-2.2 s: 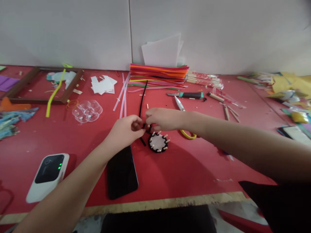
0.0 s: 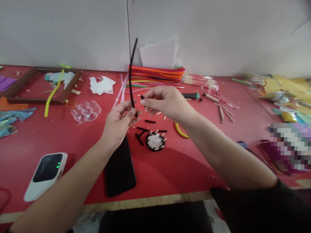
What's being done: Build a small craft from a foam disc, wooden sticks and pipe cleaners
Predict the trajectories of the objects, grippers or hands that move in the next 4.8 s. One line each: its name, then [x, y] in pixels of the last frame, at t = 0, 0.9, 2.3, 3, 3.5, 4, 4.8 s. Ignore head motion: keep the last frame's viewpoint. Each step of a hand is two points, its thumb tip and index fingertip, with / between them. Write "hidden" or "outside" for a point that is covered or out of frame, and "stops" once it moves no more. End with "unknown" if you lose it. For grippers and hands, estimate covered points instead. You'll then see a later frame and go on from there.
scissors with yellow and red handles: [180, 129] [180, 129] [183, 118] [196, 128] [187, 135] [184, 134] [182, 132]
long black pipe cleaner: [130, 72] [83, 55] [127, 74] [156, 78] [153, 91] [157, 89] [158, 102]
short black pipe cleaner piece: [143, 100] [136, 109] [140, 120] [145, 124] stops
left hand: [139, 108]/[135, 103] [138, 109]/[130, 107] [144, 114]/[140, 114] [149, 122]/[146, 113] [150, 125]/[148, 113] [150, 126]/[149, 113] [148, 126]/[149, 116]
right hand: [140, 101]/[144, 103] [137, 111]/[137, 112] [190, 130]/[196, 130] [189, 130]/[198, 128] [179, 142]/[193, 138] [175, 142]/[189, 136] [176, 142]/[191, 134]

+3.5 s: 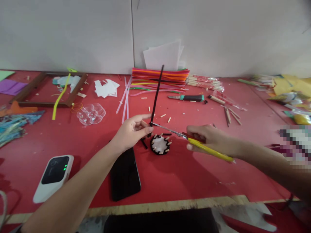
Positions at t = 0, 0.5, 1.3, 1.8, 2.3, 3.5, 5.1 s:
scissors with yellow and red handles: [193, 140] [189, 139] [188, 137] [199, 125] [196, 138] [196, 138] hidden
long black pipe cleaner: [157, 95] [161, 92] [162, 105] [162, 105] [162, 105] [141, 95] [140, 85]
short black pipe cleaner piece: [151, 126] [149, 127] [150, 127] [146, 124] [145, 123] [147, 119] [145, 119]
left hand: [155, 129]/[152, 116] [154, 129]/[153, 116] [152, 129]/[152, 119] [150, 127]/[149, 118] [147, 125]/[147, 119] [151, 121]/[148, 119] [151, 121]/[146, 120]
right hand: [184, 146]/[198, 142] [180, 146]/[195, 140] [180, 146]/[196, 138] [195, 127]/[208, 131] [175, 120]/[172, 121] [154, 136]/[150, 131] unknown

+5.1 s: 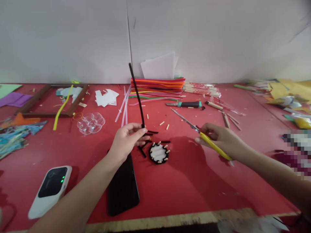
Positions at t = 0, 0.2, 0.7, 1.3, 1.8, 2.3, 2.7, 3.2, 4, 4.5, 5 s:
scissors with yellow and red handles: hidden [201, 141] [192, 143] [188, 145] [187, 146] [185, 147] [186, 140] [190, 137] stops
long black pipe cleaner: [138, 95] [143, 95] [152, 103] [154, 107] [157, 111] [156, 117] [157, 109] stops
short black pipe cleaner piece: [143, 127] [144, 127] [147, 130] [148, 132] [148, 132] [148, 133] [146, 132] [148, 136] hidden hidden hidden
blue hot glue gun: [219, 135] [219, 135] [219, 135] [219, 135] [219, 135] [219, 135] [219, 135] [219, 135] [253, 153] [263, 189] [248, 132]
left hand: [148, 129]/[143, 128] [149, 130]/[144, 128] [150, 134]/[147, 132] [150, 136]/[149, 134] [150, 136]/[149, 134] [149, 136]/[148, 135] [148, 136]/[146, 133] [144, 137]/[148, 135] [172, 159]/[163, 137] [187, 160]/[175, 147] [147, 139]/[145, 135]

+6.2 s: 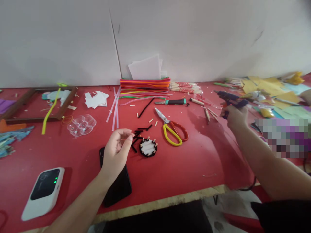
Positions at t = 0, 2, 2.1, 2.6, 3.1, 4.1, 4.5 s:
blue hot glue gun: [233, 100] [206, 117] [207, 118] [195, 130] [193, 134] [189, 129] [199, 123]
white foam scrap: [99, 99] [97, 94] [100, 92] [155, 124] [148, 123] [99, 100] [101, 106]
left hand: [132, 135]/[130, 133] [101, 88]/[102, 88] [104, 88]/[105, 88] [146, 127]/[151, 125] [141, 126]/[145, 124] [101, 101]/[100, 100] [165, 165]/[144, 133]
right hand: [223, 108]/[224, 104] [193, 131]/[187, 123] [193, 131]/[187, 123] [182, 139]/[180, 134] [182, 141]/[180, 138] [185, 134]/[182, 129] [190, 135]/[183, 130]

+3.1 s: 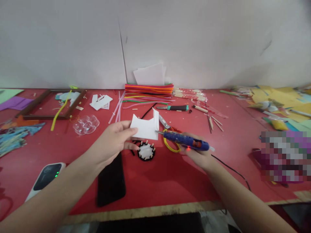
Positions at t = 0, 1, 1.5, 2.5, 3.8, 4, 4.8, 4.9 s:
blue hot glue gun: [187, 140] [186, 134] [195, 128] [188, 132] [187, 144] [188, 139] [190, 146] [189, 147]
white foam scrap: [146, 127] [103, 103] [104, 108] stops
foam disc with sticks and black rim: [146, 151] [146, 151] [146, 151] [143, 142] [148, 150] [145, 143] stops
left hand: [139, 129]/[143, 128] [105, 103]/[104, 102] [160, 171]/[142, 137] [143, 141]/[140, 131] [141, 146]/[143, 138] [139, 139]/[141, 132] [141, 138]/[145, 135] [141, 138]/[145, 134]
right hand: [179, 147]/[178, 145] [183, 141]/[181, 136] [188, 142]/[182, 136] [182, 146]/[175, 141] [175, 153]/[171, 148] [177, 150]/[172, 144] [177, 150]/[177, 147] [176, 152]/[176, 149]

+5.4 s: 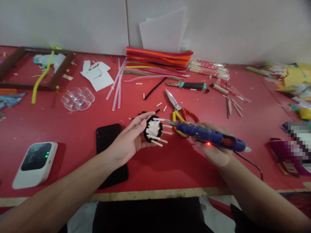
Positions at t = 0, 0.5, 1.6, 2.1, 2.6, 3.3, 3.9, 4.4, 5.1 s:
blue hot glue gun: [209, 135] [211, 136] hidden [217, 136] [217, 136] [216, 136] [217, 136] [218, 136] [219, 120]
foam disc with sticks and black rim: [154, 129] [154, 129] [153, 129] [149, 125] [150, 126] [150, 126] [150, 126] [150, 126] [141, 118]
left hand: [148, 119]/[154, 114] [148, 119]/[154, 114] [150, 120]/[153, 115] [141, 116]/[148, 109] [143, 116]/[150, 111] [143, 115]/[150, 110] [143, 116]/[150, 111] [143, 116]/[151, 111] [130, 106]/[140, 101]

